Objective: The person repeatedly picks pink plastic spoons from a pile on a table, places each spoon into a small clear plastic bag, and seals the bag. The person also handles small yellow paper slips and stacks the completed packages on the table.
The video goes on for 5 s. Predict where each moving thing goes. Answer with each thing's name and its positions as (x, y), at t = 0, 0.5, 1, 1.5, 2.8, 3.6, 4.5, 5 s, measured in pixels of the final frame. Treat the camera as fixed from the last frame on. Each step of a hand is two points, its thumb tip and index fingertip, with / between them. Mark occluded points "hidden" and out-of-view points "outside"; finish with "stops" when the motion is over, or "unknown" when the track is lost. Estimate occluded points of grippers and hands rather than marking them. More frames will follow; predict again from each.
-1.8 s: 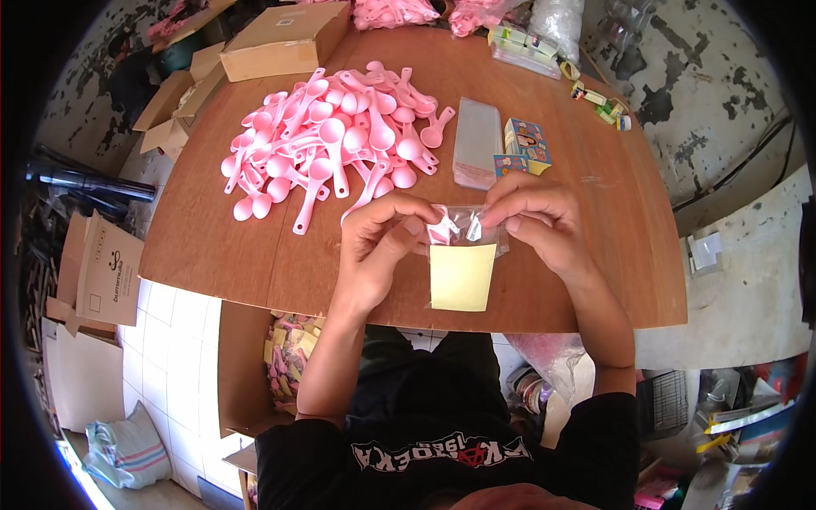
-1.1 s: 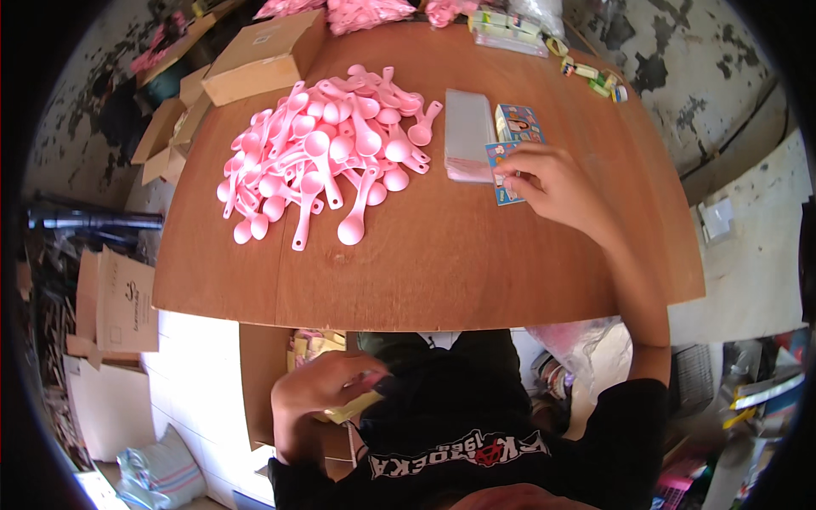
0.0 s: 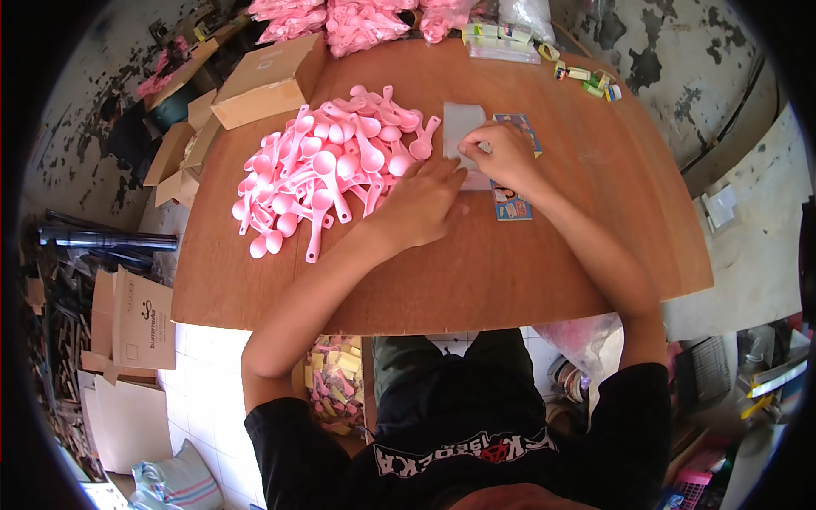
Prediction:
clear plastic bag: (464, 143) (440, 200) (385, 224) (437, 249) (454, 245) (311, 283) (352, 247) (382, 250)
blue printed card with yellow back: (513, 203) (504, 253) (493, 302) (475, 203) hidden (278, 281) (335, 247) (352, 239)
pink plastic spoon: (372, 199) (372, 199) (372, 199) (372, 199) (372, 199) (355, 227) (401, 255) (438, 262)
left hand: (452, 204)/(461, 177) (426, 217)/(430, 199) (391, 210)/(389, 190) (441, 246)/(445, 216) (483, 244)/(486, 209) (260, 273)/(278, 250) (307, 234)/(339, 212) (321, 228)/(357, 200)
right hand: (470, 149)/(470, 150) (470, 222)/(472, 204) (522, 335)/(508, 310) (515, 192)/(518, 186) (475, 242)/(454, 228) (396, 208)/(376, 199) (472, 256)/(460, 251) (505, 268)/(492, 270)

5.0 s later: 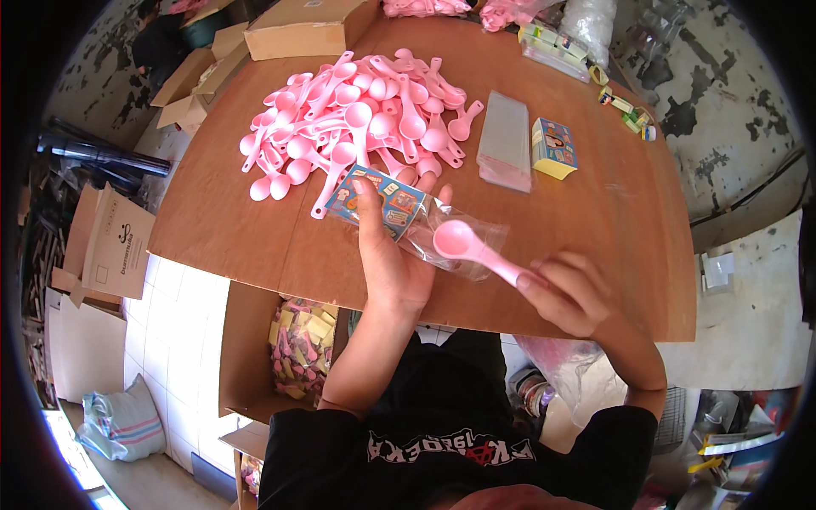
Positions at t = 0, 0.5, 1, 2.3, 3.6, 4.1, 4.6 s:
clear plastic bag: (418, 223) (461, 229) (482, 266) (505, 202) (510, 238) (512, 235) (499, 226)
blue printed card with yellow back: (376, 201) (411, 203) (450, 245) (498, 250) hidden (492, 284) (487, 252)
pink plastic spoon: (478, 252) (473, 246) (501, 274) (501, 194) hidden (496, 257) (494, 229)
left hand: (350, 181)/(390, 161) (412, 191)/(450, 184) (511, 282)/(487, 215) (507, 224)/(498, 174) (494, 227)/(511, 194) (483, 221)/(486, 190) (481, 200)/(484, 184)
right hand: (529, 273)/(523, 274) (524, 269)/(514, 276) (543, 317)/(538, 325) (538, 156)/(534, 90) (532, 212)/(532, 195) (656, 177)/(647, 170) (582, 207)/(582, 180)

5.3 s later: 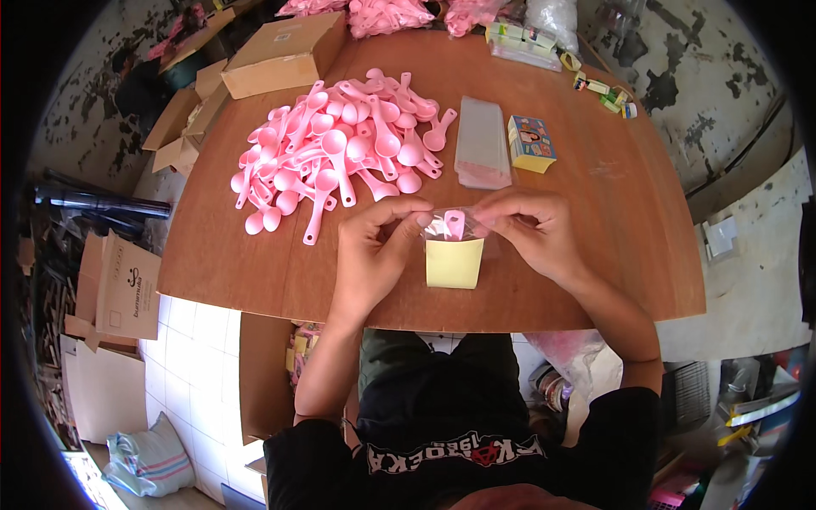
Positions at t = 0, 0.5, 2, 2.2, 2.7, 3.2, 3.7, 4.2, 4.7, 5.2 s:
clear plastic bag: (482, 142) (482, 142) (489, 141) (492, 141) (439, 188) (408, 219) (437, 234) (455, 242) (446, 239) (384, 214)
blue printed card with yellow back: (532, 136) (532, 136) (532, 136) (532, 136) (526, 140) (530, 141) (483, 166) (448, 248) (434, 231) (420, 213)
left hand: (423, 219)/(427, 207) (412, 229)/(431, 217) (449, 191)/(466, 172) (450, 189)/(467, 169) (422, 182)/(422, 169) (404, 182)/(393, 155) (455, 199)/(448, 162) (464, 220)/(467, 202) (469, 238)/(477, 223) (405, 256)/(428, 222)
right hand: (489, 220)/(477, 214) (492, 237)/(483, 226) (497, 166)/(496, 163) (505, 158)/(505, 153) (528, 146)/(523, 129) (550, 141)/(551, 134) (525, 158)/(520, 150) (477, 232)/(473, 218) (468, 255)/(462, 242) (457, 228)/(435, 211)

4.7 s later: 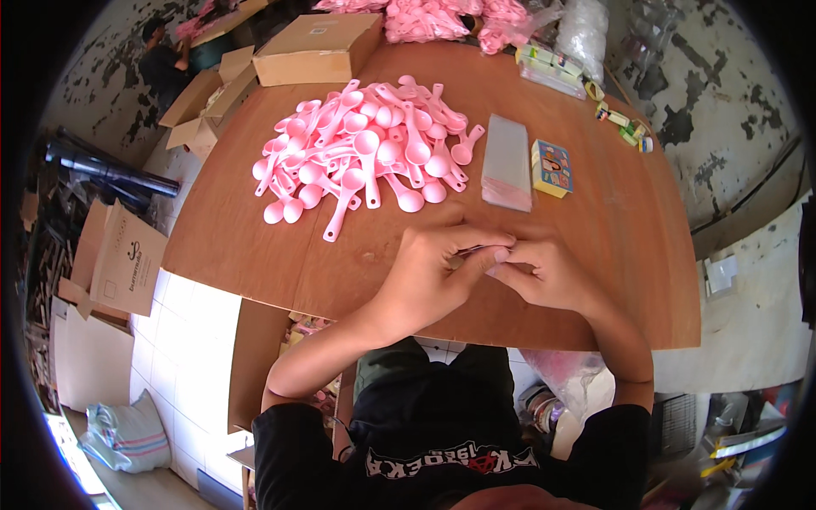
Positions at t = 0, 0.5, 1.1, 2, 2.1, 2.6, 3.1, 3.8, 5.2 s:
clear plastic bag: (478, 251) (428, 219) (379, 259) (373, 244) (385, 244) (387, 248) (393, 255) (563, 244) (498, 297)
blue printed card with yellow back: (459, 242) (445, 223) (351, 247) (349, 237) (361, 237) (364, 241) (361, 248) (546, 243) (475, 335)
pink plastic spoon: (465, 145) (465, 145) (466, 150) (472, 281) (472, 288) (462, 272) (446, 272) (538, 238) (483, 320)
left hand: (496, 253)/(505, 239) (433, 264)/(457, 233) (344, 234)/(356, 210) (364, 230)/(343, 196) (376, 235)/(354, 196) (371, 238)/(358, 198) (367, 237)/(362, 206) (441, 242)/(418, 220) (473, 280)/(491, 254)
right hand: (490, 270)/(486, 256) (483, 242)/(466, 223) (485, 143)/(472, 135) (496, 288)/(472, 289) (494, 289)/(465, 280) (496, 277)/(467, 253) (493, 282)/(470, 245) (586, 224)/(584, 206) (561, 194)/(558, 191)

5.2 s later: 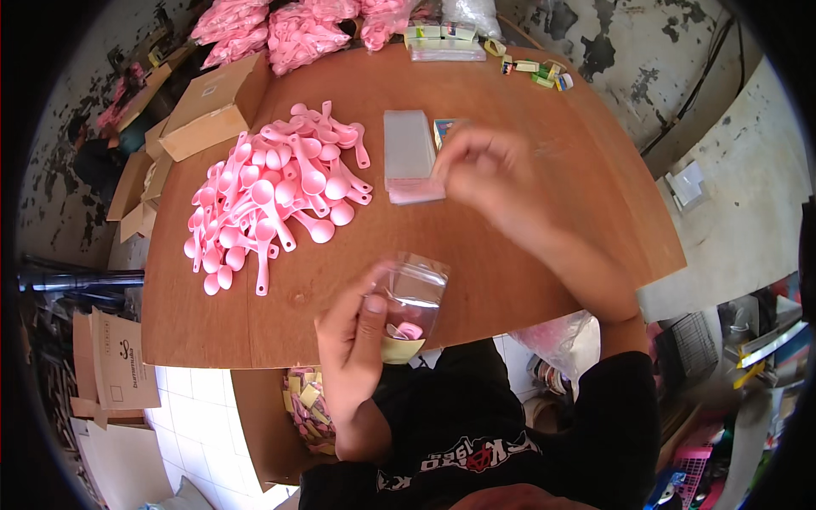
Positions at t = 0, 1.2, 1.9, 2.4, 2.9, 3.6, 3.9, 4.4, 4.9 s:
clear plastic bag: (411, 306) (384, 280) (376, 267) (374, 295) (375, 300) hidden hidden hidden hidden
blue printed card with yellow back: (402, 349) (390, 326) (382, 292) (377, 304) (375, 308) hidden hidden hidden hidden
pink plastic spoon: (407, 331) (386, 292) (379, 267) (372, 262) (373, 267) (369, 392) hidden hidden hidden
left hand: (378, 297)/(389, 265) (350, 271)/(340, 231) (346, 256)/(352, 243) (338, 265)/(341, 252) (331, 279)/(344, 266) (350, 410)/(353, 377) (327, 403)/(320, 380) (387, 345)/(404, 313) (374, 198)/(389, 154)
right hand: (446, 175)/(441, 173) (530, 99)/(529, 98) (414, 220)/(396, 208) (387, 255)/(377, 244) (401, 263)/(385, 265) (397, 251)/(391, 237) (410, 209)/(411, 182) (411, 199)/(415, 171) (426, 192)/(419, 165)

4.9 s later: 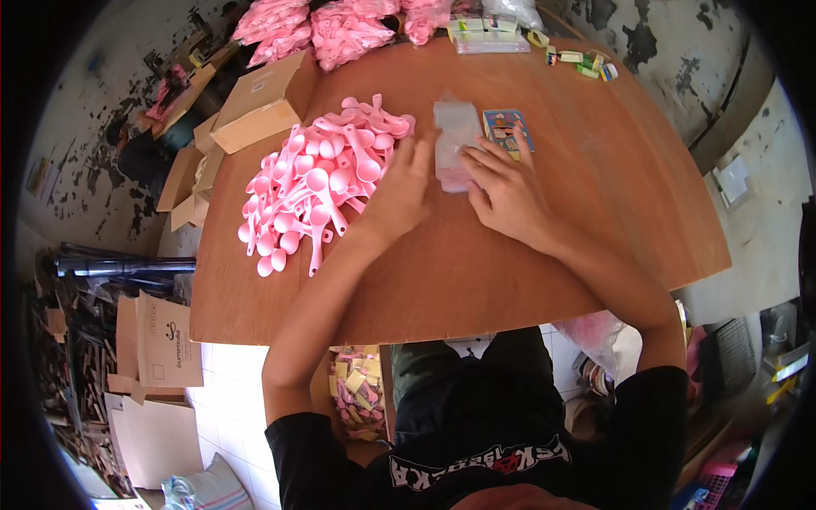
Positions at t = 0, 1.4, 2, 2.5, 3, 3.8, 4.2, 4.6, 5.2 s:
clear plastic bag: (455, 140) (431, 249) (425, 239) (428, 256) (422, 264) (435, 251) (444, 220) (453, 188) (345, 304)
blue printed card with yellow back: (507, 131) (463, 163) (491, 113) (457, 193) (427, 261) (436, 256) (458, 222) (480, 187) (311, 293)
left hand: (425, 188)/(439, 145) (431, 225)/(434, 220) (427, 216)/(430, 216) (436, 227)/(437, 224) (444, 230)/(449, 216) (437, 207)/(438, 187) (443, 211)/(448, 200) (408, 264)/(391, 237) (283, 284)/(306, 262)
right hand: (475, 181)/(468, 155) (503, 141)/(502, 139) (531, 113)/(528, 98) (488, 166)/(481, 155) (461, 238)/(445, 224) (452, 229)/(440, 215) (459, 246)/(447, 234) (466, 202)/(445, 189) (427, 307)/(411, 301)

